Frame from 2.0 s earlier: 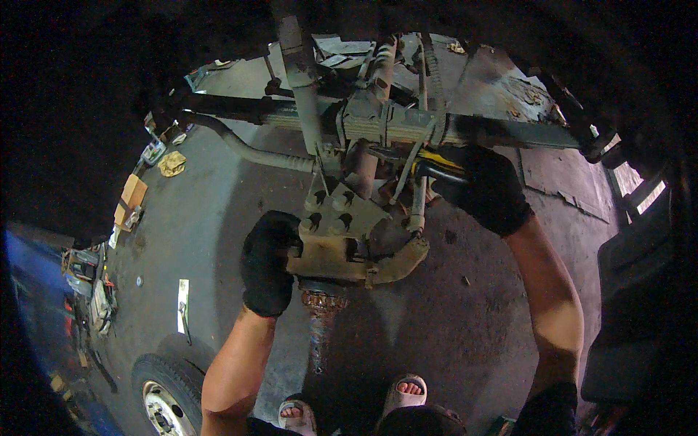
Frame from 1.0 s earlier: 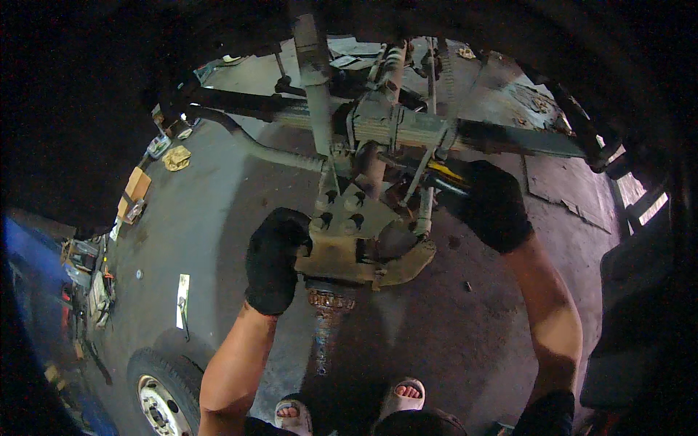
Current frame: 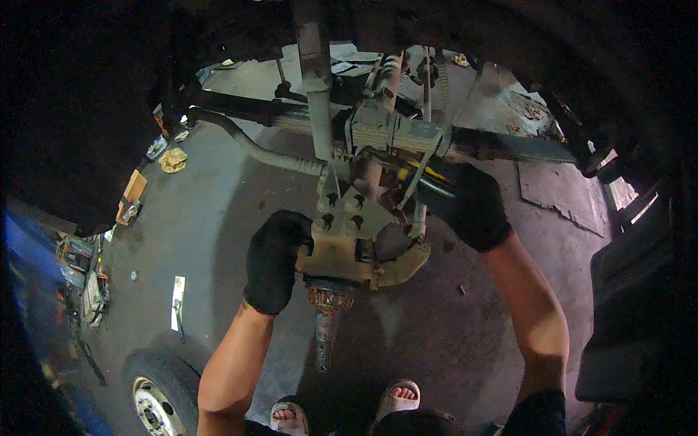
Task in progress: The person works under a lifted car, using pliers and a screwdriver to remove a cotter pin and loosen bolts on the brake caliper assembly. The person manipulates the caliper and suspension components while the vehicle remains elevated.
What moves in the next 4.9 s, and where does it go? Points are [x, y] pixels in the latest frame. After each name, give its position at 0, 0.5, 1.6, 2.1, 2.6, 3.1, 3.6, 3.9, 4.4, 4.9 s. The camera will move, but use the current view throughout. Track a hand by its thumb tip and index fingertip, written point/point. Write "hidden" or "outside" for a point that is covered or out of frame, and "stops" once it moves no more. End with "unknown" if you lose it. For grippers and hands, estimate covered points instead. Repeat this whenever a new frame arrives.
yellow-handled pliers: [410, 167] [395, 166] [417, 191] [415, 189] [402, 191] [406, 178] [405, 189] [409, 187] [412, 174] [421, 169]
metal caliper guide pin: [434, 186] hidden [418, 168] [415, 166] [403, 172] [407, 161] [406, 171] [408, 169] [424, 167] [436, 164]
left hand: [298, 238]/[305, 228] [295, 243]/[306, 229] [340, 235]/[339, 217] [352, 232]/[351, 219] [350, 237]/[348, 220] [350, 233]/[352, 217] [355, 235]/[352, 217] [357, 234]/[353, 214] [349, 242]/[351, 221] [345, 233]/[348, 215]
right hand: [429, 199]/[427, 173] [390, 206]/[393, 187] [425, 187]/[422, 194] [416, 178]/[411, 177] [409, 202]/[401, 185] [411, 195]/[405, 178] [400, 194]/[400, 175] [400, 190]/[402, 172] [429, 202]/[413, 175] [448, 184]/[424, 164]

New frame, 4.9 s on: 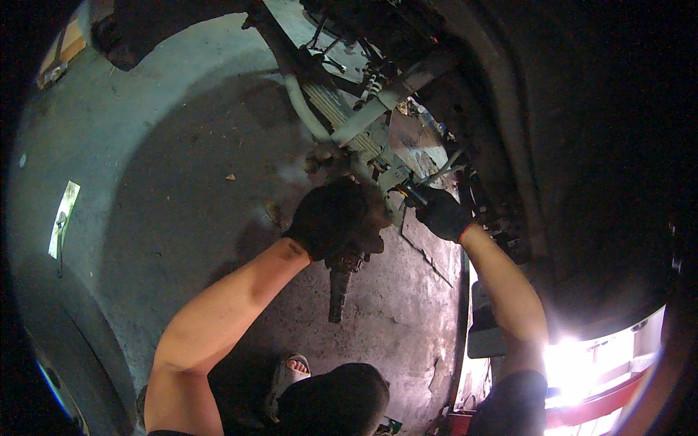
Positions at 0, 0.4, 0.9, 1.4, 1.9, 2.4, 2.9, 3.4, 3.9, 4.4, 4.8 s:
yellow-handled pliers: [405, 193] [406, 187] [408, 181] [404, 182] [408, 193] [407, 194] [397, 198] [397, 197] [416, 204] [387, 235] [396, 202]
metal caliper guide pin: [417, 195] [417, 194] [419, 193] [418, 194] [418, 185] [416, 186] [409, 196] [408, 196] [427, 201] [411, 211] [398, 218]
left hand: [358, 214]/[359, 201] [364, 218]/[365, 201] [364, 218]/[363, 197] [357, 214]/[358, 197] [359, 211]/[361, 197] [355, 213]/[357, 200] [363, 220]/[362, 202] [366, 223]/[362, 209] [363, 221]/[361, 203] [335, 212]/[333, 203] [339, 165]/[337, 162]
right hand: [419, 211]/[407, 190] [424, 209]/[412, 190] [427, 206]/[415, 187] [420, 209]/[404, 182] [418, 208]/[406, 200] [416, 202]/[402, 189] [406, 222]/[396, 189] [405, 222]/[392, 192] [422, 213]/[414, 206] [380, 253]/[394, 235] [395, 220]/[407, 202]

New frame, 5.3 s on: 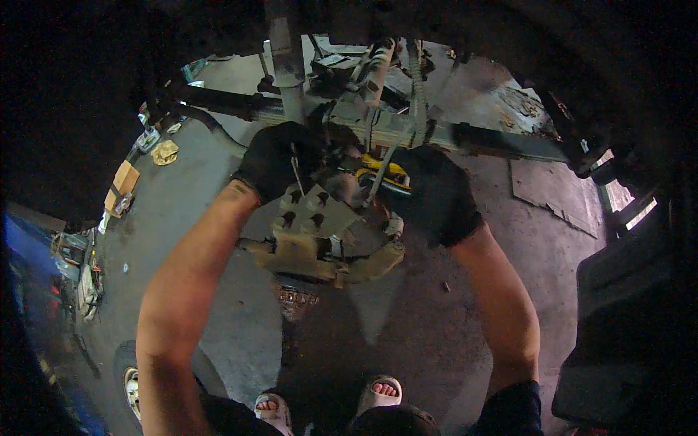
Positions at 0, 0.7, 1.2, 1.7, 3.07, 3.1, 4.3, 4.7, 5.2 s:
yellow-handled pliers: [373, 169] [390, 173] [381, 164] [405, 179] [344, 162] [344, 161] [366, 173] [361, 165] [358, 165]
metal caliper guide pin: [394, 186] [411, 193] [403, 186] [412, 199] hidden hidden hidden hidden hidden
right hand: [399, 195]/[400, 160] [409, 195]/[412, 156] [403, 197]/[405, 160] [397, 211]/[410, 177] [350, 161]/[343, 140] [348, 161]/[343, 140] [340, 174]/[344, 159] [346, 175]/[351, 157] [340, 167]/[345, 159]

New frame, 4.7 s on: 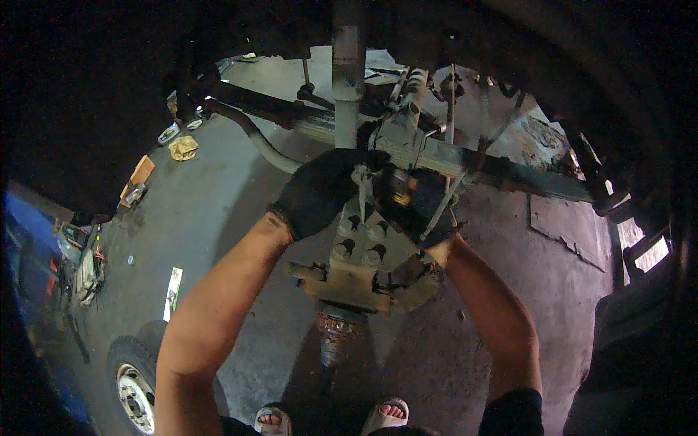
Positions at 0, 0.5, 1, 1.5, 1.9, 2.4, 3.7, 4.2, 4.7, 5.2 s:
yellow-handled pliers: [405, 191] [403, 190] [385, 180] [410, 188] [391, 184] [407, 186] [405, 179] [381, 173] [408, 204] [410, 204]
left hand: [348, 185]/[363, 156] [346, 181]/[362, 156] [349, 185]/[363, 157] [349, 185]/[363, 157] [350, 181]/[366, 156] [348, 183]/[366, 155] [350, 180]/[363, 152] [351, 180]/[362, 155] [337, 176]/[351, 158] [344, 175]/[354, 160]
right hand: [388, 199]/[395, 181] [384, 190]/[390, 183] [385, 196]/[391, 179] [390, 184]/[403, 174] [389, 191]/[398, 178] [389, 182]/[392, 165] [386, 181]/[390, 170] [376, 180]/[382, 175] [405, 217]/[411, 192] [405, 215]/[414, 191]

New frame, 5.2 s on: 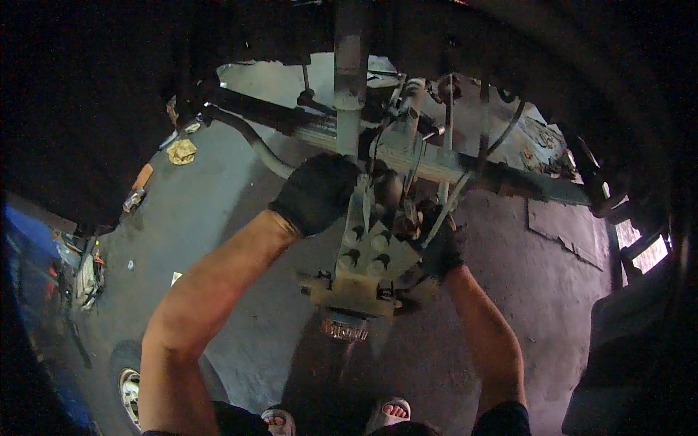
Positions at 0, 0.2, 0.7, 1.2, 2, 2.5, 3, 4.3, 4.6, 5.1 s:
yellow-handled pliers: [412, 216] [412, 215] [413, 218] [415, 217] [442, 387] [443, 433] hidden [467, 310] [466, 303] [468, 301]
dark metal caliper guide pin: hidden hidden [352, 156] [293, 170] [393, 379] outside hidden hidden hidden hidden
left hand: [347, 190]/[357, 176] [341, 184]/[353, 173] [339, 179]/[349, 169] [269, 167]/[280, 159] [397, 384]/[394, 382] outside outside [268, 287]/[274, 273] [353, 237]/[353, 216] [307, 230]/[320, 219]
right hand: [407, 227]/[416, 203] [407, 227]/[416, 202] [408, 226]/[419, 200] [405, 222]/[417, 196] [442, 256]/[454, 237] [432, 433]/[428, 434] outside [475, 323]/[478, 300] [475, 308]/[474, 291] [477, 307]/[479, 282]

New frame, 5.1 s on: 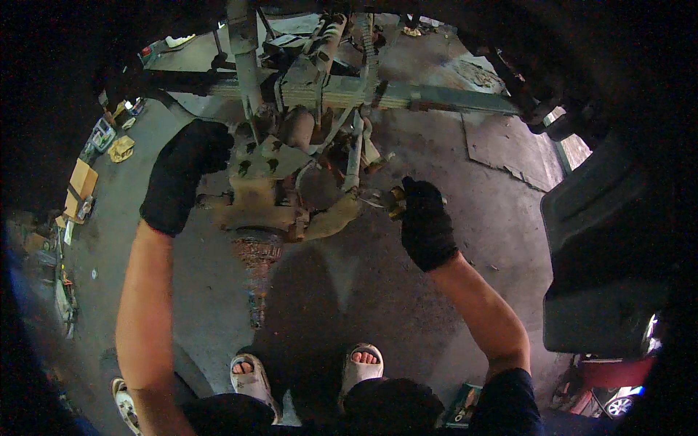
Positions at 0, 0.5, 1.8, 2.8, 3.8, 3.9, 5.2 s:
yellow-handled pliers: [390, 202] [389, 194] [387, 189] [386, 189] [392, 279] [392, 279] [372, 307]
left hand: [207, 139]/[223, 136] [211, 142]/[237, 132] [209, 150]/[226, 131] [218, 157]/[226, 133] [213, 137]/[225, 133] [204, 137]/[216, 130] [172, 151]/[185, 132]
right hand: [407, 212]/[401, 183] [414, 207]/[395, 181] [415, 204]/[393, 190] [400, 201]/[401, 196] [375, 273]/[379, 263] [373, 227]/[364, 211] [378, 312]/[376, 305]

